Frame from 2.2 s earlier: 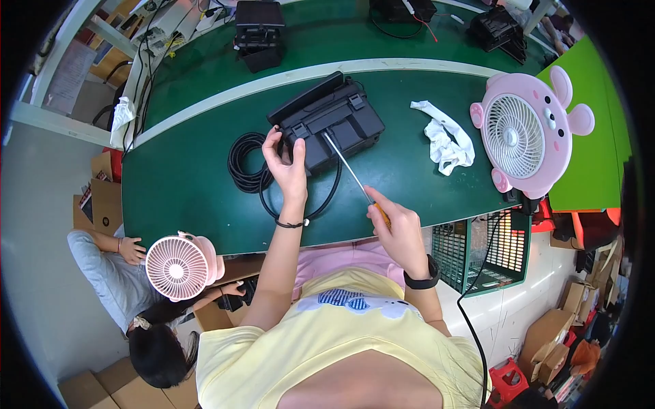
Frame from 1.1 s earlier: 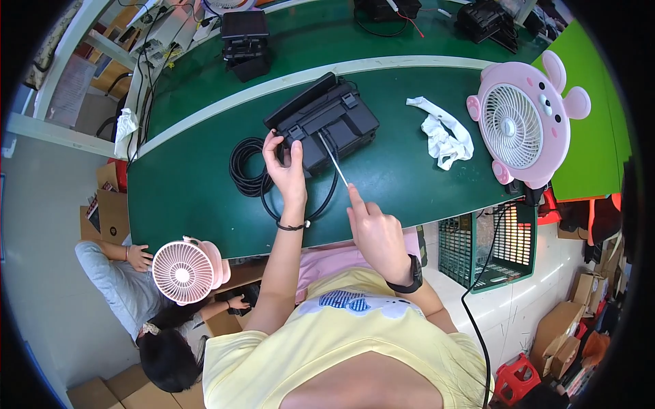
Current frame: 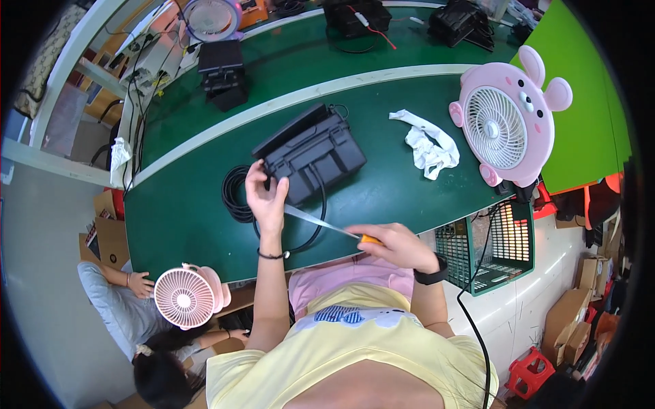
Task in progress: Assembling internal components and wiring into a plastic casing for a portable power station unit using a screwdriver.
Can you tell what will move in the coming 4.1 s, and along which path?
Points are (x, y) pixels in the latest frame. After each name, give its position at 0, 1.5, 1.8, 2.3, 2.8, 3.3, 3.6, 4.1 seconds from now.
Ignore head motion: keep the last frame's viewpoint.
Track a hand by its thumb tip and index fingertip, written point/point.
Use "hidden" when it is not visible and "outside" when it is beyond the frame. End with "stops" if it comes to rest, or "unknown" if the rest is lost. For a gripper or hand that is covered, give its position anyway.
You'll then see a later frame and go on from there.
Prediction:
screwdriver with orange handle: (343, 232) (378, 152) (382, 150) (380, 147) (376, 150) (376, 146) (380, 145) (393, 152)
black plastic casing with cable: (311, 153) (182, 160) (116, 283) stops
black plastic casing with cable: (223, 75) (223, 75) (223, 75) (222, 72) (248, 62) (244, 61) (262, 69) (325, 141)
left hand: (287, 181)/(265, 177) (206, 176)/(173, 185) (223, 109)/(214, 100) (254, 95)/(253, 83) (248, 91)/(239, 66) (232, 88)/(234, 77) (259, 94)/(255, 88) (321, 167)/(320, 130)
right hand: (363, 240)/(351, 217) (363, 171)/(367, 170) (368, 168)/(370, 166) (367, 165)/(368, 162) (366, 170)/(365, 165) (364, 166)/(365, 161) (365, 165)/(365, 161) (376, 157)/(378, 155)

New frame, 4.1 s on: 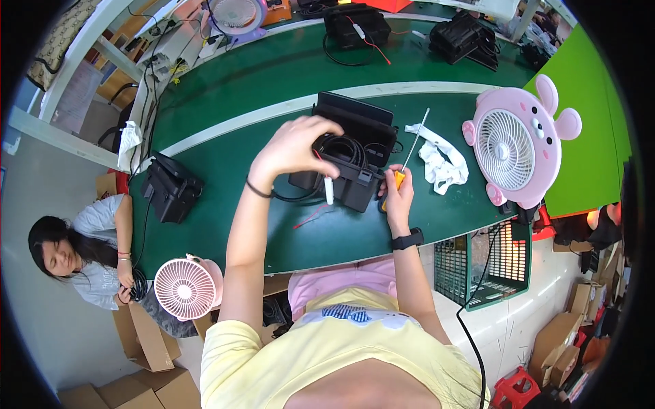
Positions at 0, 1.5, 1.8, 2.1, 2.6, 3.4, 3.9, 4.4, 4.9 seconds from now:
screwdriver with orange handle: (404, 166) (403, 183) (397, 176) (399, 170) (398, 180) (411, 130) (418, 151) (416, 148) (409, 149)
black plastic casing with cable: (350, 151) (338, 182) (337, 179) (338, 175) (336, 181) (338, 188) (333, 179) stops
left hand: (336, 174)/(338, 138) (318, 250)/(332, 240) (319, 239)/(334, 228) (290, 200)/(293, 184) (356, 218)/(349, 194) (346, 236)/(369, 217) (348, 242)/(361, 233) (319, 222)/(318, 206) (320, 210)/(314, 194)
right hand: (388, 169)/(389, 167) (378, 205)/(392, 192) (376, 197)/(388, 184) (376, 192)/(388, 177) (376, 208)/(390, 192) (385, 157)/(401, 149) (382, 171)/(400, 171) stops

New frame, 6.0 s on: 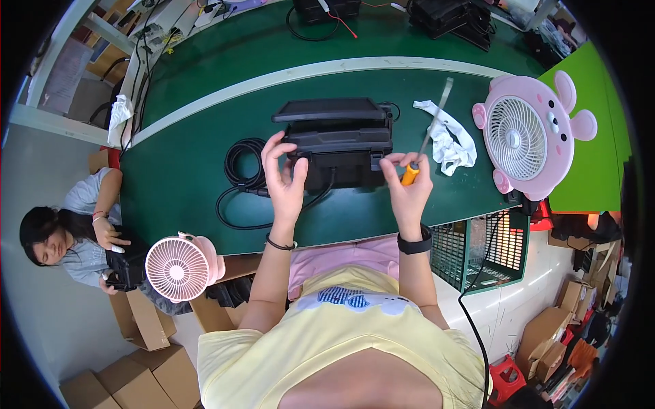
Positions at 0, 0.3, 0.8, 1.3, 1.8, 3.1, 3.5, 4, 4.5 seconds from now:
screwdriver with orange handle: (423, 148) (426, 167) (428, 156) (413, 136) (405, 114) (352, 153) (352, 153) (353, 172) (351, 177)
black plastic casing with cable: (336, 145) (337, 147) (334, 144) (334, 141) (334, 125) (314, 110) stops
left hand: (307, 159)/(297, 150) (308, 159)/(292, 144) (311, 163)/(274, 133) (308, 155)/(279, 127) (304, 131)/(282, 112) (295, 85)/(306, 90) (293, 87)/(307, 92) stops
right hand: (383, 159)/(402, 164) (378, 167)/(398, 173) (385, 152)/(407, 158) (378, 148)/(395, 152) (375, 127)/(394, 132) (372, 183)/(362, 158) (376, 186)/(362, 155) (360, 184)/(351, 158) (358, 192)/(348, 167)

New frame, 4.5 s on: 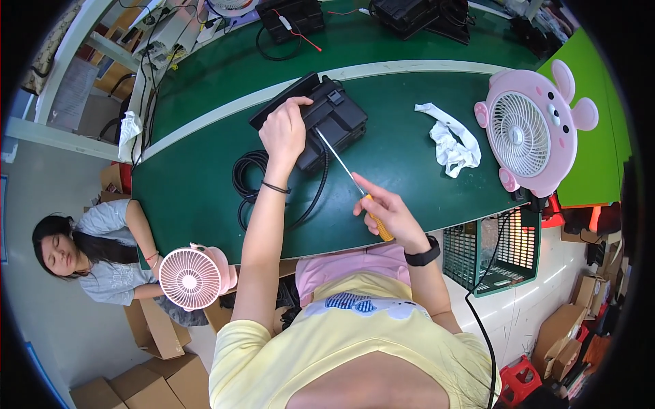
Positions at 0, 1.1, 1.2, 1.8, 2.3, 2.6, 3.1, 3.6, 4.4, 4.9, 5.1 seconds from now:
screwdriver with orange handle: (356, 184) (340, 174) (339, 176) (343, 176) (342, 177) (364, 188) (411, 135) (419, 143) (415, 167) (405, 167) (405, 168)
black plastic casing with cable: (316, 120) (312, 122) (312, 121) (311, 122) (312, 122) (315, 127) (352, 183) (338, 205) (192, 139) stops
black plastic casing with cable: (291, 19) (291, 19) (291, 19) (291, 19) (291, 19) (291, 19) (291, 19) (291, 19) (291, 19) (291, 19) outside
left hand: (290, 101)/(307, 103) (285, 111)/(303, 106) (283, 113)/(302, 107) (283, 113)/(302, 107) (286, 109)/(303, 107) (295, 114)/(305, 116) (336, 192)/(325, 179) (383, 238)/(397, 213) (250, 130)/(244, 104) (291, 73)/(268, 58) (279, 53)/(280, 60)
right hand: (364, 199)/(353, 175) (365, 212)/(349, 177) (364, 214)/(347, 180) (367, 210)/(351, 178) (358, 205)/(348, 178) (376, 209)/(373, 184) (387, 153)/(399, 151) (386, 168)/(402, 165) (393, 174)/(398, 176) (388, 179)/(389, 177) (388, 177)/(390, 176)

